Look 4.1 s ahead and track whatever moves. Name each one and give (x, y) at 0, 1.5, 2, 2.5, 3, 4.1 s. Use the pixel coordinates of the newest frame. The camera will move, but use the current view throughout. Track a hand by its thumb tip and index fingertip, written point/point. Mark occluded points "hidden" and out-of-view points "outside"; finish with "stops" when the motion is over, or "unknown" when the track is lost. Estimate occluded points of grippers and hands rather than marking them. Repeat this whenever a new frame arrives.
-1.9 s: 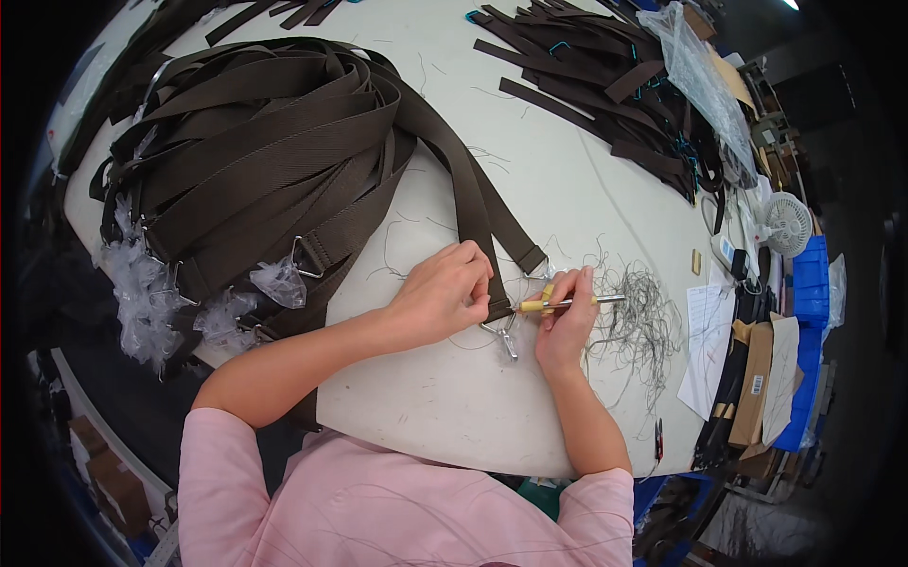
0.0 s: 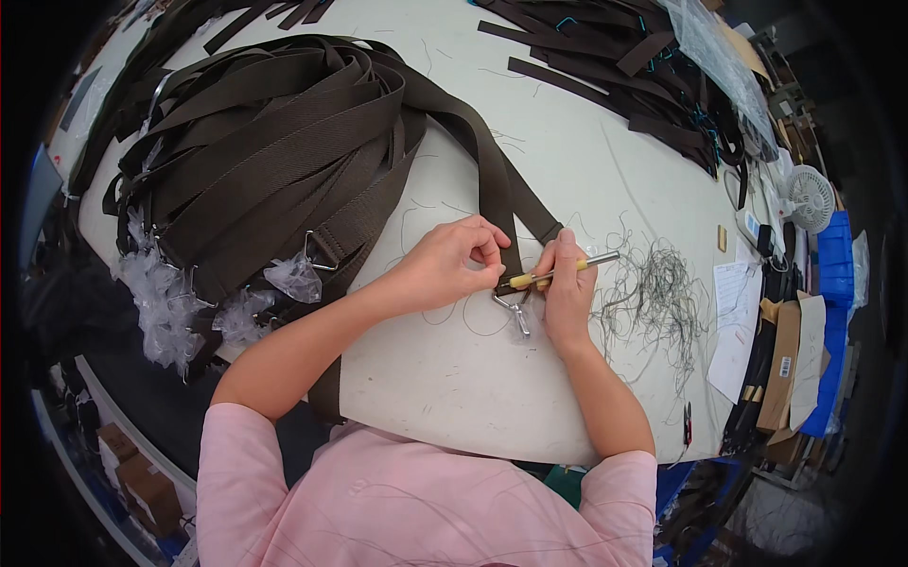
yellow and silver thread-burning pen: (562, 271) (589, 224) (717, 74) (713, 59) (640, 101) (550, 310)
dark brown webbing strap with metal hook: (524, 197) (478, 139) (416, 7) (448, 11) (436, 83) (451, 131)
left hand: (497, 272)/(481, 272) (475, 247)/(432, 169) (553, 156)/(528, 102) (582, 218)/(575, 164) (606, 323)/(627, 273) (459, 264)/(507, 235)
right hand: (569, 231)/(542, 272) (553, 236)/(574, 223) (685, 80)/(701, 71) (681, 67)/(697, 57) (611, 119)/(624, 109) (506, 317)/(529, 317)

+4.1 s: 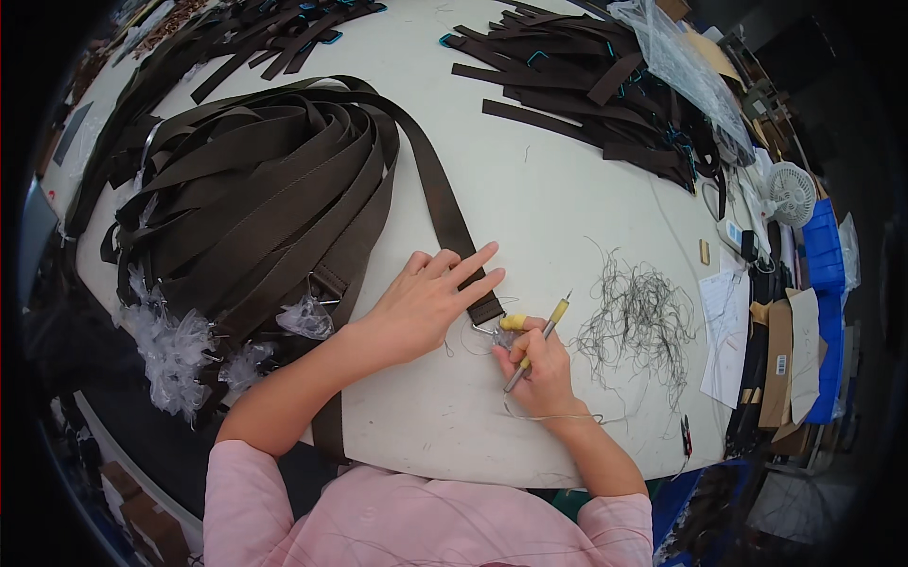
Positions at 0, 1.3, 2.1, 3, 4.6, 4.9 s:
yellow and silver thread-burning pen: (538, 344) (565, 332) (600, 312) (553, 320) (536, 361) (535, 358)
dark brown webbing strap with metal hook: (433, 181) (403, 192) (423, 211) (424, 214) (417, 225) (416, 208)
left hand: (448, 308)/(492, 277) (474, 304)/(484, 294) (480, 339)/(500, 325) (474, 331)/(477, 326) (472, 313)/(462, 313) (468, 300)/(504, 280)
right hand: (497, 354)/(518, 352) (527, 332)/(542, 339) (633, 278)/(590, 314) (558, 284)/(536, 327) (511, 359)/(527, 367) (509, 359)/(523, 360)

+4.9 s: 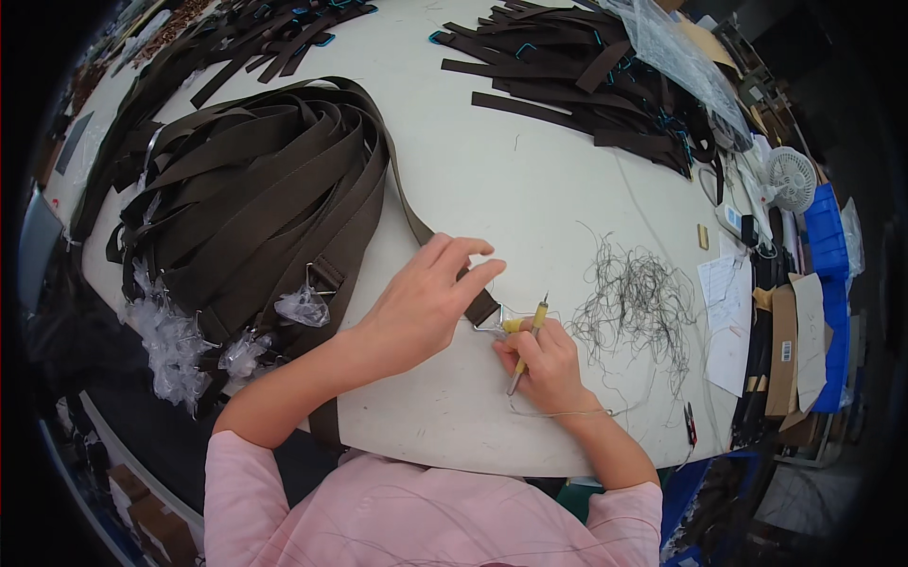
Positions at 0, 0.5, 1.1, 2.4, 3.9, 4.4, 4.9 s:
yellow and silver thread-burning pen: (528, 344) (575, 298) (536, 307) (536, 307) (547, 303) (556, 294) (550, 296)
left hand: (457, 286)/(491, 265) (481, 318)/(474, 312) (476, 307)/(468, 314) (476, 307)/(467, 312) (474, 305)/(467, 310) (475, 313)/(470, 309) (474, 313)/(469, 309)
right hand: (502, 346)/(516, 347) (604, 264)/(557, 304) (532, 273)/(509, 312) (536, 273)/(512, 312) (550, 268)/(525, 307) (554, 261)/(530, 299) (547, 262)/(524, 299)

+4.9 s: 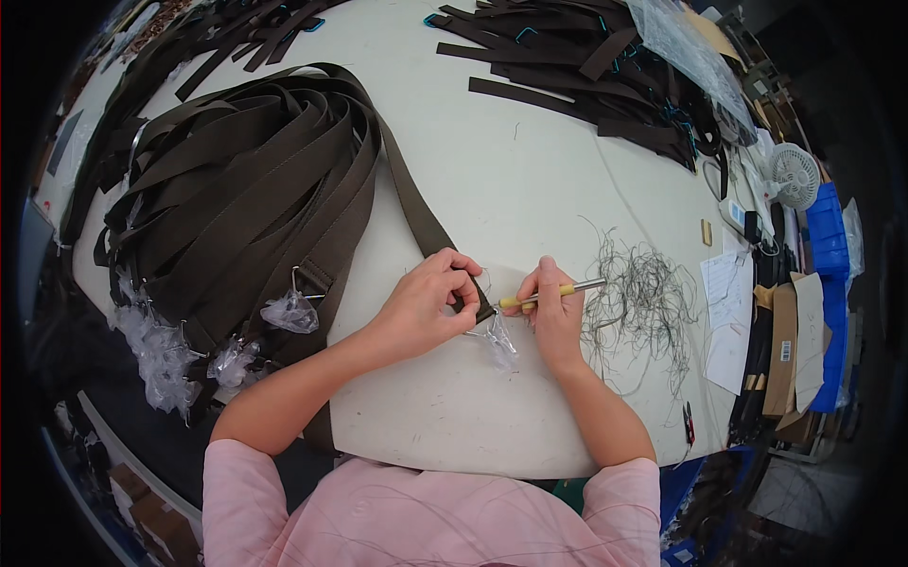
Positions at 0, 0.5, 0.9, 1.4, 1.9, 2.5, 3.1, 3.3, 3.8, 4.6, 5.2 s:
yellow and silver thread-burning pen: (550, 293) (587, 283) (531, 299) (526, 299) (527, 298) (526, 299) (572, 279) (553, 283) (559, 282) (570, 281) (572, 281)
left hand: (471, 312)/(465, 308) (466, 302)/(458, 304) (462, 295)/(454, 300) (464, 294)/(455, 299) (463, 291)/(455, 295) (463, 290)/(456, 293) (476, 291)/(488, 290) (477, 287)/(478, 287) (475, 287)/(478, 287) (479, 278)/(485, 277) (460, 279)/(465, 278)
right hand: (548, 258)/(523, 296) (595, 251)/(559, 286) (525, 265)/(506, 302) (519, 265)/(500, 302) (521, 262)/(502, 301) (517, 264)/(499, 301) (581, 243)/(556, 280) (552, 248)/(530, 287) (560, 247)/(537, 284) (582, 244)/(553, 282) (576, 228)/(572, 278)

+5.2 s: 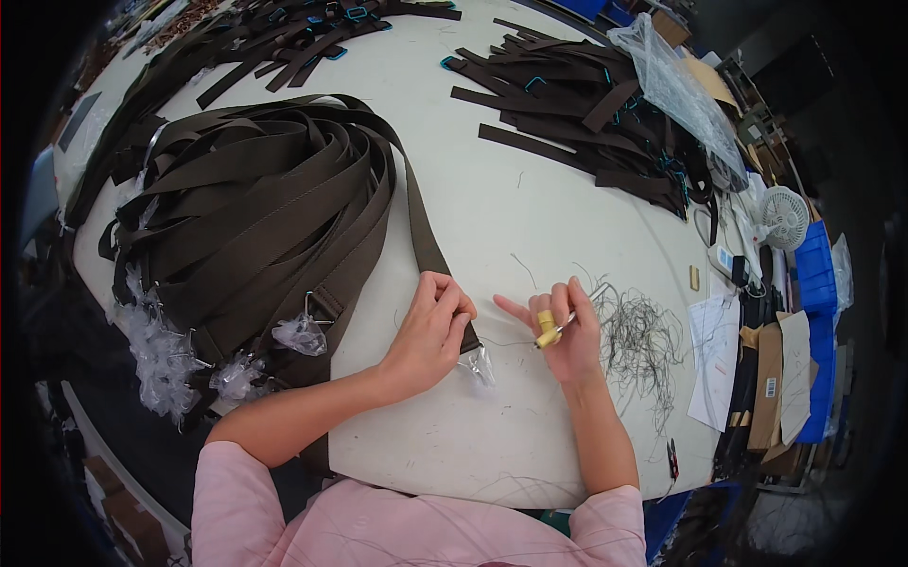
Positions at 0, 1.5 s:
yellow and silver thread-burning pen: (565, 323) (543, 318)
right hand: (571, 274)/(565, 321) (548, 285)/(523, 323)

